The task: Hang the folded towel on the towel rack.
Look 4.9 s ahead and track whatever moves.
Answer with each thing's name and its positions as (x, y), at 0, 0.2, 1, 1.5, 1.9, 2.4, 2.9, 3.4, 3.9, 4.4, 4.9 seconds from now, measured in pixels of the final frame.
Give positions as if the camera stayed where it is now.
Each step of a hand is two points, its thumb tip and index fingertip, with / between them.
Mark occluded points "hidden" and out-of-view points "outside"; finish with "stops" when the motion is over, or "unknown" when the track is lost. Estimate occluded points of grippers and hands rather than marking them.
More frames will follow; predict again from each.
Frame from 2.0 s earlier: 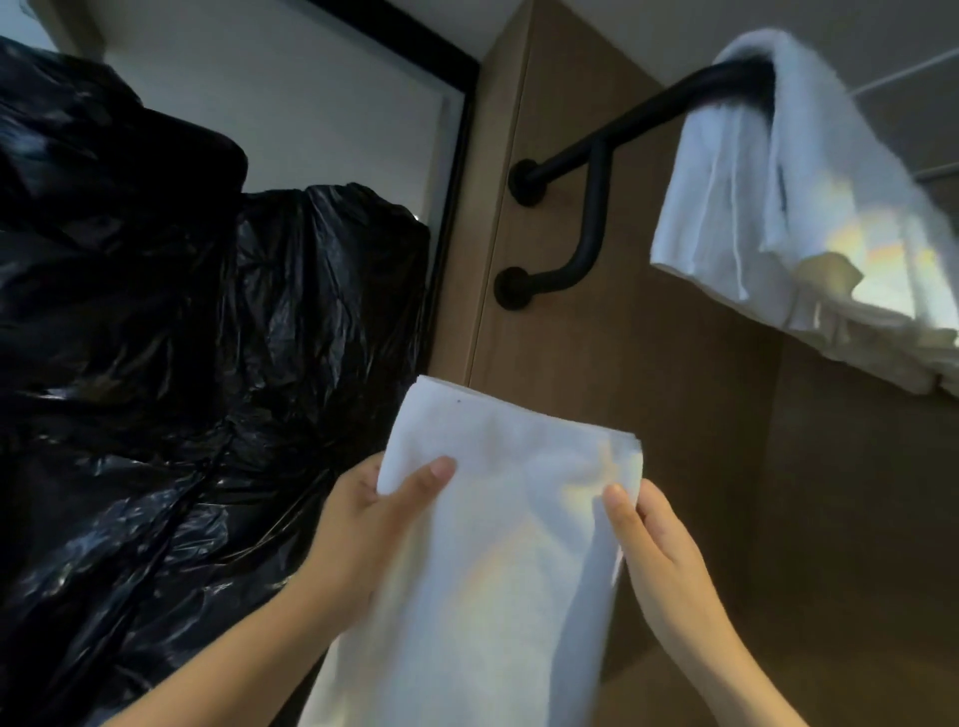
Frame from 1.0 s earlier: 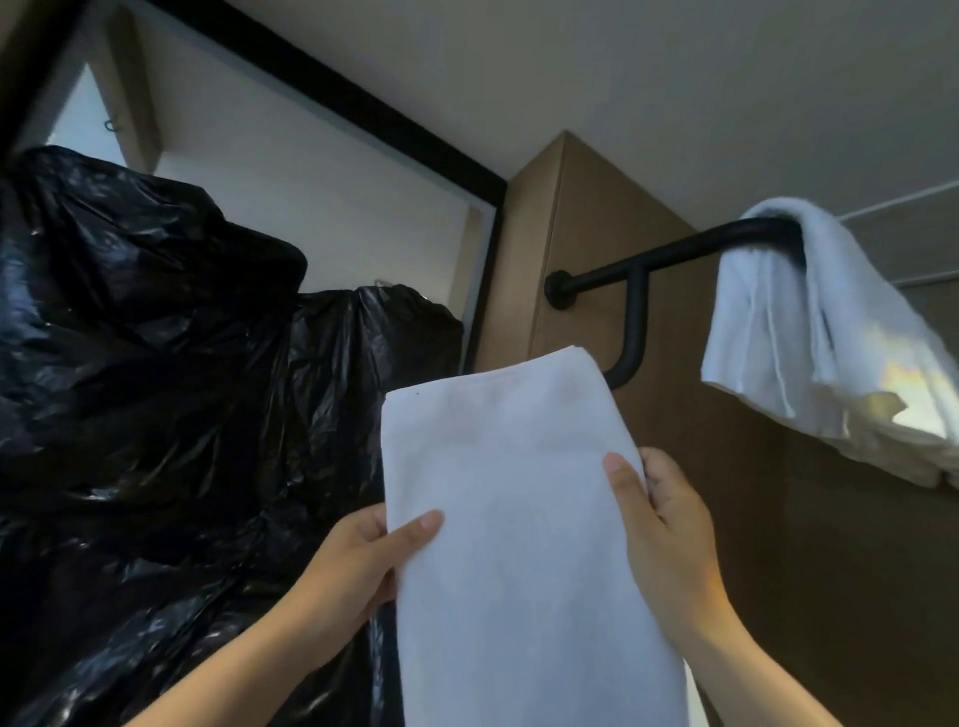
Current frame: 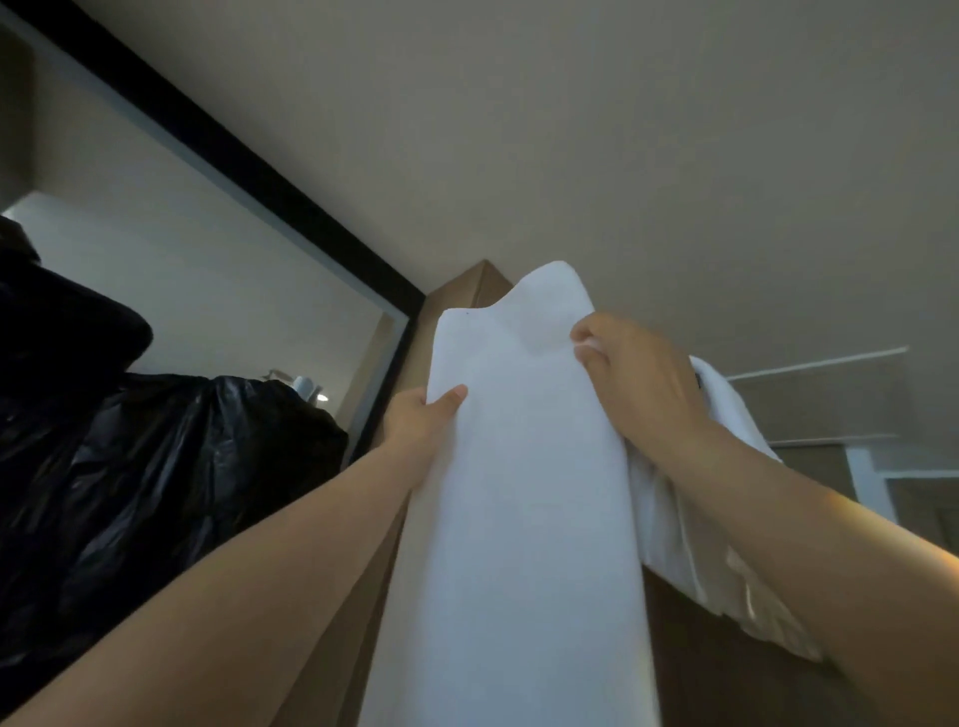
folded white towel: (517, 540) (529, 523) (533, 547) (528, 543) (511, 542) (519, 541) (496, 541) (506, 529) (504, 530) (508, 537) (473, 535)
left hand: (462, 386)/(458, 407) (483, 373)/(473, 390) (479, 376)/(477, 410) (486, 369)/(490, 391) (456, 408)/(452, 431) (467, 426)/(471, 447) (459, 415)/(446, 434) (469, 380)/(453, 399) (477, 376)/(460, 395) (477, 411)/(487, 443) (466, 411)/(457, 442)
right hand: (589, 343)/(577, 337) (601, 334)/(592, 321) (591, 349)/(598, 369) (560, 366)/(585, 353) (553, 355)/(589, 351) (557, 355)/(590, 355) (568, 392)/(604, 367) (583, 383)/(581, 344) (580, 363)/(603, 365) (567, 357)/(601, 366) (560, 381)/(602, 347)

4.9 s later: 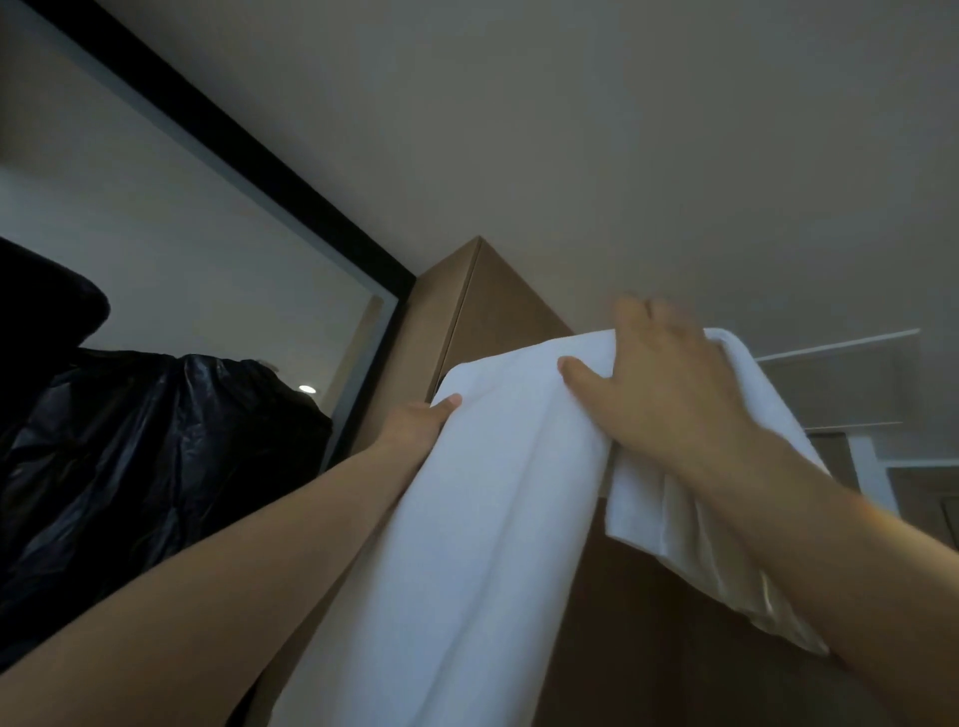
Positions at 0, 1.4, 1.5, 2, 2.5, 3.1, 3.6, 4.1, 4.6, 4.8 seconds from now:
folded white towel: (468, 525) (497, 518) (507, 517) (491, 515) (523, 469) (515, 487) (511, 467) (522, 473) stops
left hand: (459, 393)/(450, 426) (454, 369)/(449, 404) (461, 384)/(456, 419) (459, 396)/(454, 428) (459, 351)/(464, 375) (465, 384)/(453, 421) (485, 399)/(453, 397) (496, 447)/(480, 385) (521, 529)/(502, 444) (518, 550)/(495, 452)
right hand: (564, 352)/(609, 316) (558, 381)/(584, 350) (566, 381)/(587, 350) (567, 392)/(624, 315) (600, 367)/(605, 292) (601, 383)/(593, 346) (608, 356)/(604, 343) (572, 394)/(560, 349) (552, 482)/(521, 444) (582, 527)/(557, 450)

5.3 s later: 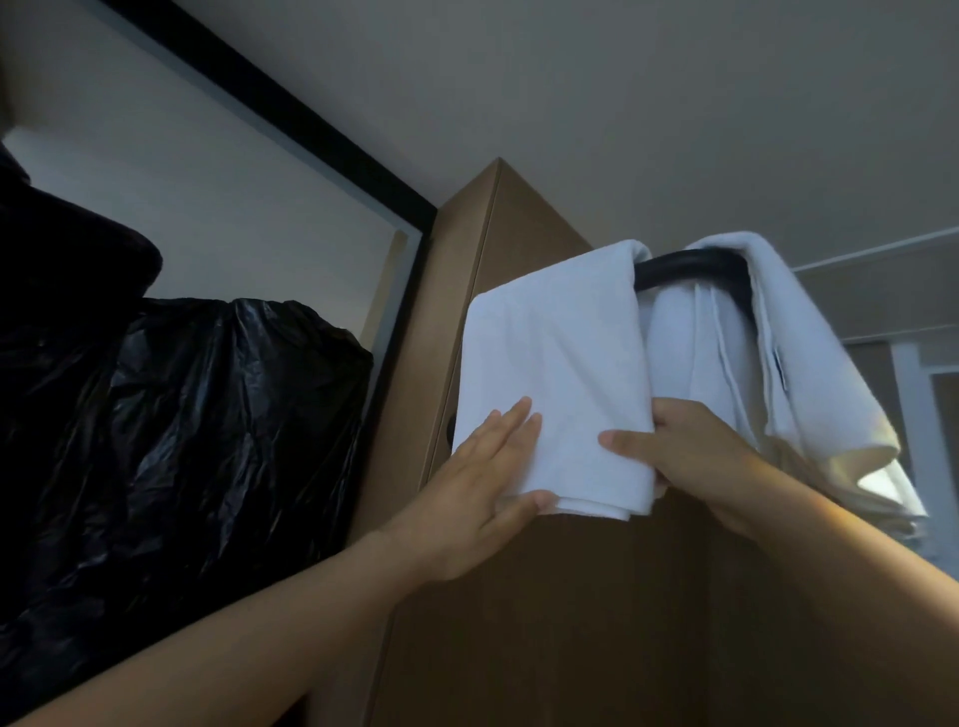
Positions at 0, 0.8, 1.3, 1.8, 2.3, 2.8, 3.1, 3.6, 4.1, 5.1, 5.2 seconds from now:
left hand: (546, 488)/(534, 411) (557, 488)/(540, 428) (563, 485)/(543, 425) (589, 468)/(552, 405) (587, 458)/(564, 411) (591, 462)/(557, 470) (596, 494)/(586, 479) (515, 504)/(569, 468) (460, 434)/(476, 457) (494, 451)/(523, 458) (492, 455)/(514, 452)
right hand: (597, 434)/(599, 423) (650, 392)/(636, 366) (626, 353)/(604, 343) (675, 394)/(700, 356) (637, 432)/(642, 440) (620, 442)/(623, 428) (646, 417)/(640, 402) (572, 423)/(599, 394) (589, 455)/(580, 420) stops

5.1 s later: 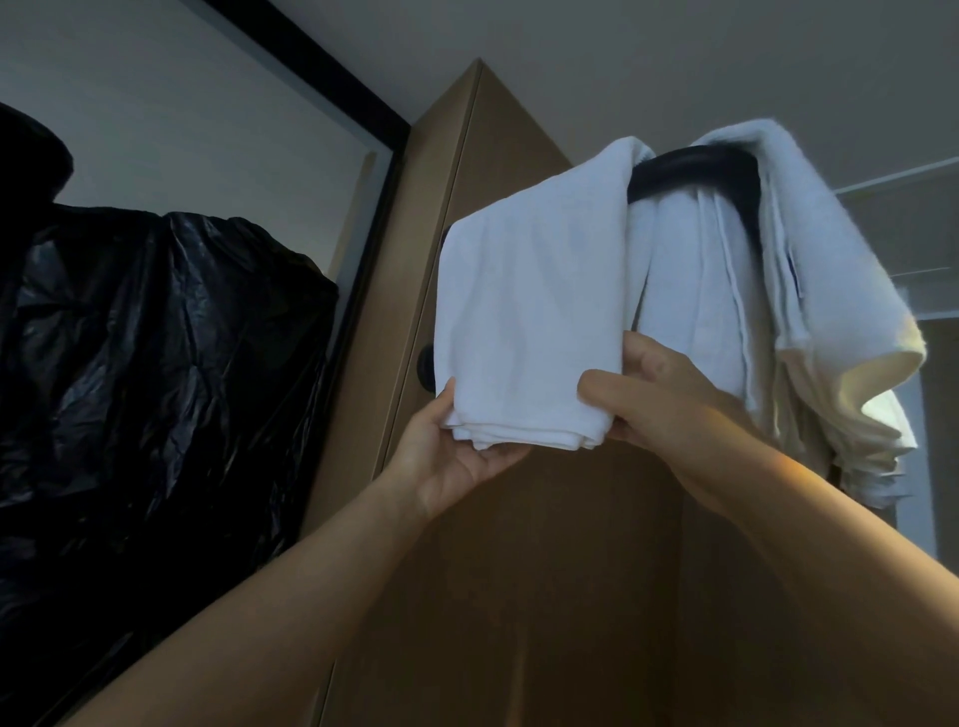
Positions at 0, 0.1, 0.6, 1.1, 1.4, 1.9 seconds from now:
left hand: (468, 386)/(499, 396) (465, 391)/(490, 389) (465, 387)/(479, 394) (483, 391)/(500, 391) (482, 392)/(498, 394) (465, 418)/(471, 460)
right hand: (574, 385)/(558, 347) (569, 380)/(561, 349) (573, 394)/(619, 366) (554, 380)/(589, 361) (567, 273)/(610, 276) (573, 316)/(611, 320)

